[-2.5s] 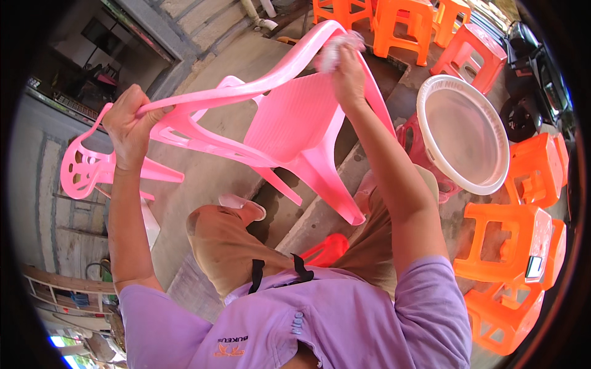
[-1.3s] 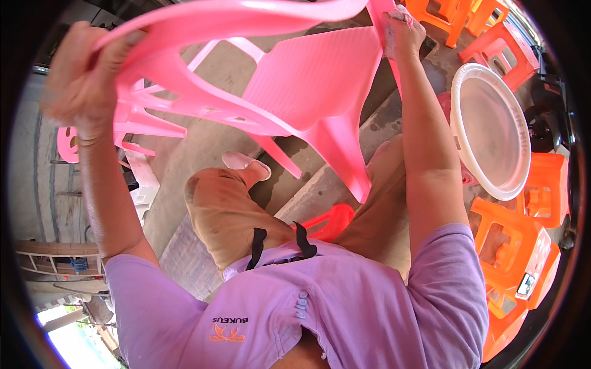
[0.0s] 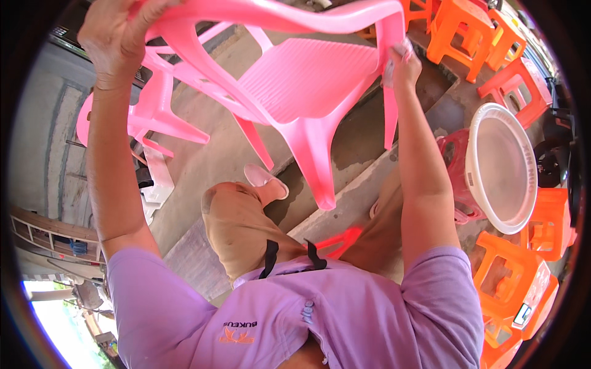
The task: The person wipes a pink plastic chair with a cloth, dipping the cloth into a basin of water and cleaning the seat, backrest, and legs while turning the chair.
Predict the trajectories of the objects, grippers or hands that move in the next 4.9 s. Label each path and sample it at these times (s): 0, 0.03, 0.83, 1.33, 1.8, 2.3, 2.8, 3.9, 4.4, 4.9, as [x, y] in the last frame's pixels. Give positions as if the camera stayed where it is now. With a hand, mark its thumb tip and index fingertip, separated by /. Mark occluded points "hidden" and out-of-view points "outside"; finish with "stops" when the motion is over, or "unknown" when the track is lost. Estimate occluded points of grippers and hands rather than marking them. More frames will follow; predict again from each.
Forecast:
pink plastic armchair: [277, 92] [284, 93] [298, 90] [268, 87] [261, 87] [270, 75] [270, 69] hidden hidden [264, 78]
pale pink-grey cloth: [395, 61] [399, 69] [382, 53] [364, 73] [381, 24] [381, 29] [365, 30] [381, 87] [390, 103] [363, 49]
left hand: outside outside [207, 22]/[158, 17] [159, 22]/[127, 36] [169, 27]/[130, 34] [167, 7]/[138, 15] [140, 1]/[130, 11] unknown
right hand: [388, 48]/[393, 43] [391, 54]/[397, 50] [374, 59]/[394, 44] [369, 65]/[374, 61] [377, 26]/[387, 15] [390, 25]/[401, 19] [365, 26]/[377, 23] [384, 78]/[385, 78] [392, 102]/[393, 101] [368, 47]/[367, 42]

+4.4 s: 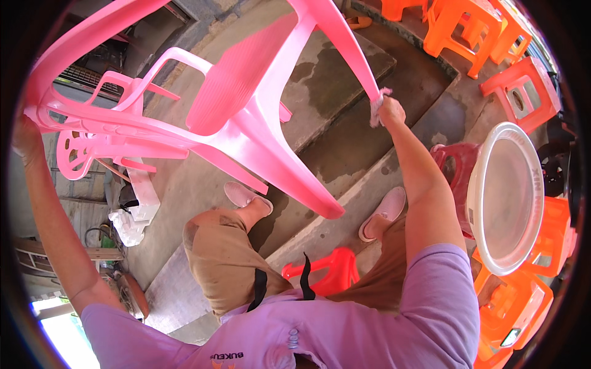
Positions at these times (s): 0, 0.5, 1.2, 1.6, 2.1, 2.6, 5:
pink plastic armchair: hidden [212, 111] [172, 168] [156, 215] [150, 210] [146, 188] [214, 213]
pale pink-grey cloth: [378, 107] [341, 49] [352, 31] [371, 74] [286, 122] [303, 135] [487, 190]
right hand: [380, 107]/[381, 105] [347, 46]/[347, 39] [355, 28]/[354, 19] [376, 75]/[380, 69] [295, 134]/[295, 112] [313, 143]/[311, 121] [476, 195]/[479, 189]

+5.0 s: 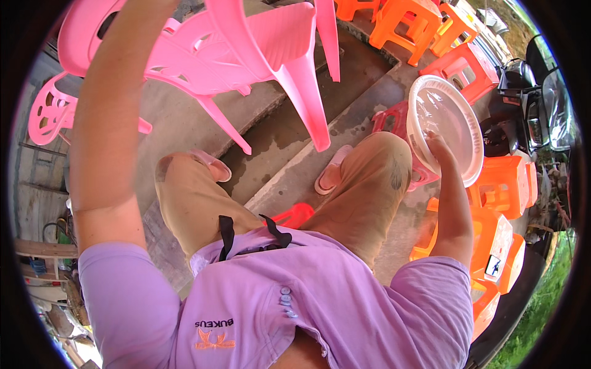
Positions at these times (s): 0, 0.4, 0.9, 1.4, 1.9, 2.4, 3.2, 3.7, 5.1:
pink plastic armchair: [245, 51] [281, 82] [329, 98] [313, 79] [316, 77] [276, 60] [280, 105] [301, 127] [235, 88]
pale pink-grey cloth: [430, 137] hidden hidden hidden hidden hidden [436, 142] [445, 146] [315, 90]
left hand: outside outside [434, 38]/[421, 8] [394, 4]/outside outside outside [213, 49]/[152, 72] [218, 117]/[176, 125] [105, 80]/[82, 123]
right hand: [421, 140]/[423, 138] [425, 140]/[423, 141] [421, 143]/[417, 141] [420, 140]/[416, 141] [422, 141]/[419, 145] [423, 143]/[419, 145] [432, 131]/[434, 143] [447, 138]/[446, 133] [313, 77]/[317, 70]

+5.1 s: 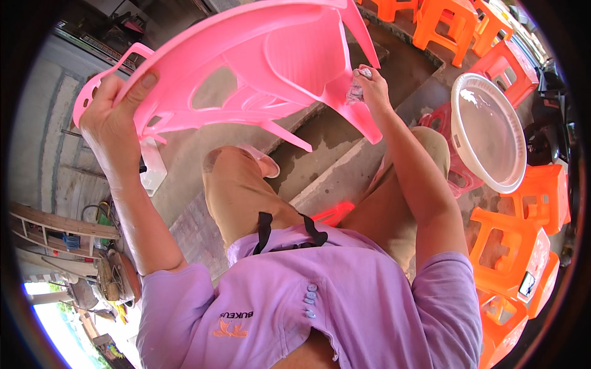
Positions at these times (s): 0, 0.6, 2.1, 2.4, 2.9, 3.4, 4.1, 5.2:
pink plastic armchair: [272, 78] [242, 60] [237, 64] [231, 55] [232, 47] [226, 49] [235, 53] [240, 57]
pale pink-grey cloth: [357, 88] [315, 41] [280, 11] outside outside outside outside outside
left hand: [153, 70]/[132, 105] [141, 93]/[132, 123] [139, 115]/[127, 141] [133, 105]/[124, 126] [137, 91]/[122, 115] [134, 78]/[118, 99] [115, 83]/[106, 99] [90, 75]/[86, 78]
right hand: [354, 74]/[358, 68] [329, 22]/[321, 15] outside outside outside outside outside outside

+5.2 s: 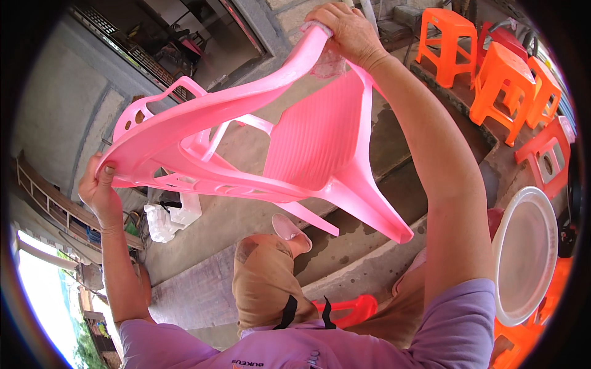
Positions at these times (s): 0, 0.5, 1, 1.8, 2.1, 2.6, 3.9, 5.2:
pink plastic armchair: [282, 159] [274, 162] [284, 160] [247, 162] [230, 186] [242, 175] [252, 152] [279, 148]
pale pink-grey cloth: [327, 57] [389, 106] [365, 54] [284, 89] [259, 103] [299, 118] [338, 139] [406, 150]
left hand: [108, 165]/[108, 156] [107, 156]/[110, 161] [119, 151]/[115, 158] [133, 114]/[123, 135] [153, 78]/[127, 121] [174, 62]/[138, 108] [172, 39]/[146, 75] [184, 8]/[159, 35]
right hand: [320, 27]/[316, 21] [388, 90]/[397, 89] [359, 53]/[362, 56] [215, 108]/[223, 78] [236, 147]/[226, 112] [296, 136]/[292, 104] [338, 130]/[346, 123] [402, 140]/[413, 133]

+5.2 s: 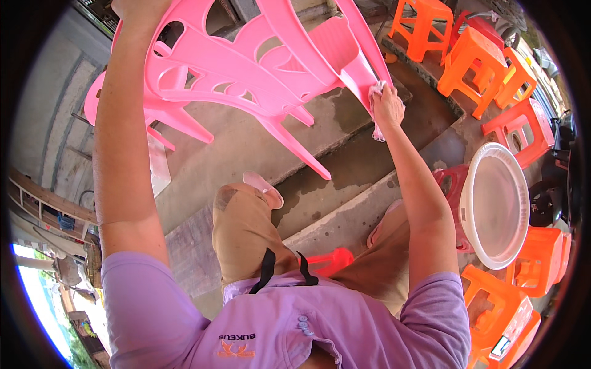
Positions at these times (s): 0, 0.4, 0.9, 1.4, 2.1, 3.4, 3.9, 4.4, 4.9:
pink plastic armchair: [268, 78] [272, 81] [291, 79] [298, 100] [296, 116] [282, 91] [292, 81] [286, 78] [278, 76]
pale pink-grey cloth: [377, 103] [328, 96] [351, 97] [373, 101] [377, 112] [360, 68] outside outside outside
left hand: outside outside [156, 31]/[157, 30] [134, 17]/[141, 22] outside/[209, 0] [138, 45]/[136, 73] [161, 34]/[147, 70] [158, 34]/[146, 66] [152, 35]/[146, 62]
right hand: [373, 93]/[383, 89] [335, 84]/[339, 71] [360, 79]/[353, 75] [383, 75]/[379, 72] [389, 84]/[383, 83] [356, 69]/[351, 70] outside outside outside

